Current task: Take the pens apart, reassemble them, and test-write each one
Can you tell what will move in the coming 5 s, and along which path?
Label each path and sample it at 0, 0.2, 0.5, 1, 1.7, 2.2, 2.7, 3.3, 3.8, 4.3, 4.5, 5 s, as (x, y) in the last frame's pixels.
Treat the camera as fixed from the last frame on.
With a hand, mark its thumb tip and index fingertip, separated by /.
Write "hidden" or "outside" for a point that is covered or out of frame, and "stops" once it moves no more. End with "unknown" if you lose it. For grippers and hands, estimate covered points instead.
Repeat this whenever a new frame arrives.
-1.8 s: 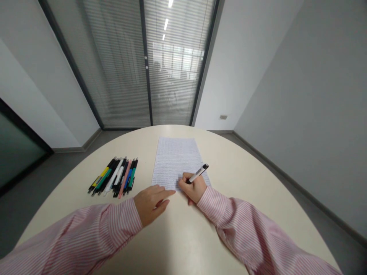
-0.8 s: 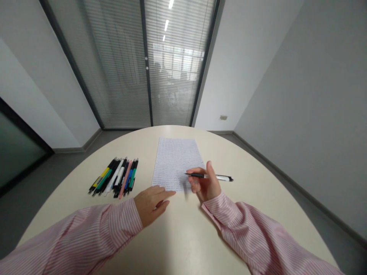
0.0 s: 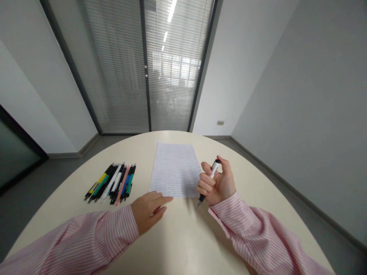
white and black pen: (209, 180) (208, 176) (229, 175) (210, 165) (208, 168) stops
green pen barrel with black grip: (130, 182) (130, 182) (130, 182) (130, 182) (130, 182) (130, 182) (130, 182) (130, 182) (136, 185) (141, 176) (146, 176) (175, 188)
left hand: (164, 206)/(172, 200) (163, 206)/(172, 200) (163, 206)/(171, 200) (165, 207)/(172, 200) (164, 206)/(172, 199) (166, 240)/(160, 247) (165, 232)/(160, 238) (140, 174)/(131, 178) (141, 176)/(130, 183) (143, 169)/(139, 172) (144, 171)/(143, 170) (165, 190)/(163, 185)
right hand: (218, 155)/(209, 174) (213, 154)/(204, 164) (237, 162)/(225, 166) (213, 170)/(217, 174) (210, 168)/(209, 167) (172, 243)/(179, 245) (172, 243)/(180, 245) (173, 247)/(184, 249) (173, 246)/(184, 248) (174, 246)/(184, 248) (176, 226)/(181, 228) (195, 184)/(190, 187)

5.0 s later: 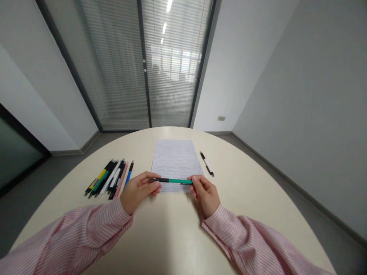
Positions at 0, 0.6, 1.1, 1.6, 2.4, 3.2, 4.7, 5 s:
green pen barrel with black grip: (171, 181) (175, 182) (176, 185) (178, 187) (179, 187) (180, 186) (197, 185) (196, 184)
small metal pen tip cone: hidden hidden hidden hidden hidden (159, 189) hidden (162, 198)
left hand: (162, 184)/(160, 179) (157, 184)/(158, 181) (158, 188)/(160, 183) (160, 192)/(161, 186) (160, 192)/(160, 188) (157, 187)/(156, 194) (157, 200)/(163, 202) (160, 201)/(166, 195)
right hand: (192, 178)/(188, 181) (191, 180)/(187, 180) (191, 181)/(189, 183) (194, 183)/(191, 185) (194, 182)/(191, 184) (194, 182)/(191, 184) (210, 184)/(207, 185) (209, 183)/(205, 185)

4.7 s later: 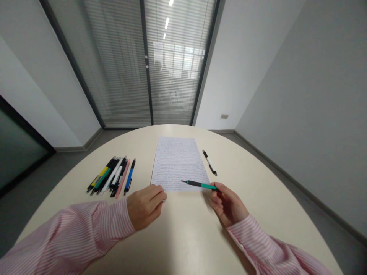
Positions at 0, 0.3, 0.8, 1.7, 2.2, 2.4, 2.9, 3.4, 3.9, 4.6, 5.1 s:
green pen barrel with black grip: (204, 186) (203, 185) (192, 197) (189, 202) (190, 200) (191, 201) (192, 198) (193, 196) (194, 197) (201, 188) (200, 187)
thin ink refill: hidden hidden hidden (165, 202) (165, 199) (165, 199) (166, 193) (165, 189) (165, 192) hidden hidden
left hand: (161, 200)/(166, 202) (164, 201)/(170, 195) (163, 196)/(167, 194) (158, 202)/(152, 203) (159, 197)/(150, 200) (159, 196)/(149, 198) (159, 189)/(152, 192) (154, 179)/(151, 185) (154, 180)/(155, 184) (171, 209)/(174, 209) (171, 204)/(174, 204)
right hand: (216, 184)/(213, 185) (215, 184)/(211, 185) (207, 188)/(204, 192) (200, 198)/(197, 201) (202, 197)/(199, 200) (202, 197)/(199, 199) (203, 195)/(200, 198) (204, 194)/(202, 197) (205, 194)/(202, 198) (211, 188)/(208, 191) (211, 189)/(211, 194)

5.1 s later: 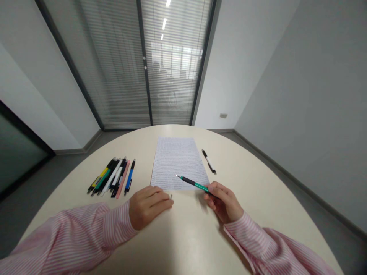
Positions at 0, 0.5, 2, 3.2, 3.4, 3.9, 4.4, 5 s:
green pen barrel with black grip: (197, 185) (189, 197) (200, 187) (189, 204) (189, 204) (189, 204) (189, 202) (193, 203)
left hand: (169, 202)/(172, 202) (165, 196)/(167, 194) (172, 231)/(178, 228) (176, 251)/(166, 251) (178, 273)/(154, 273) outside/(154, 272) (175, 221)/(182, 214) (173, 224)/(177, 219)
right hand: (208, 186)/(208, 192) (200, 196)/(200, 199) (203, 193)/(206, 188) (189, 238)/(195, 248) outside outside (186, 210)/(186, 209) (193, 207)/(191, 206)

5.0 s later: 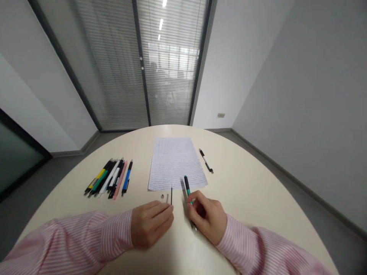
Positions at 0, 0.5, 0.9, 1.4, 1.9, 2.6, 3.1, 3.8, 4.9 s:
green pen barrel with black grip: (190, 202) (185, 204) (183, 200) (181, 205) (181, 205) (182, 204) (179, 205) (181, 199) (180, 202)
small pen spring: (167, 198) (167, 198) (167, 198) (167, 198) (167, 198) (167, 198) (167, 198) (167, 198) (158, 183)
thin ink refill: (171, 200) (166, 200) (159, 201) (142, 177) (143, 178) (145, 180) (151, 184) hidden hidden
right hand: (189, 206)/(188, 205) (187, 209)/(185, 196) (188, 209)/(181, 195) (189, 213)/(182, 207) (189, 213)/(181, 207) (189, 211)/(181, 207) (187, 212)/(179, 207) (188, 207)/(180, 203) (187, 210)/(181, 206)

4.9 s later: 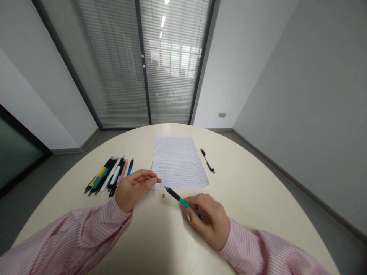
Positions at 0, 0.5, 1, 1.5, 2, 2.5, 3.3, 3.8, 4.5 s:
green pen barrel with black grip: (183, 202) (183, 202) (183, 202) (188, 190) (186, 191) (186, 185) (183, 180) (183, 181) (185, 185)
small metal pen tip cone: (163, 196) (163, 196) (163, 191) (163, 187) (163, 185) (165, 180) (164, 180) (165, 181) (166, 183)
left hand: (157, 179)/(155, 177) (157, 181)/(156, 179) (163, 193)/(164, 185) (160, 187)/(161, 187) (160, 186)/(163, 183) (159, 181)/(161, 179) (162, 181)/(163, 179) (163, 182)/(165, 180) (165, 185)/(166, 182)
right hand: (190, 210)/(184, 206) (191, 209)/(184, 205) (189, 209)/(184, 205) (195, 195)/(189, 191) (193, 194)/(187, 190) (193, 189)/(187, 183) (195, 183)/(187, 177) (195, 183)/(189, 180) (192, 189)/(189, 185)

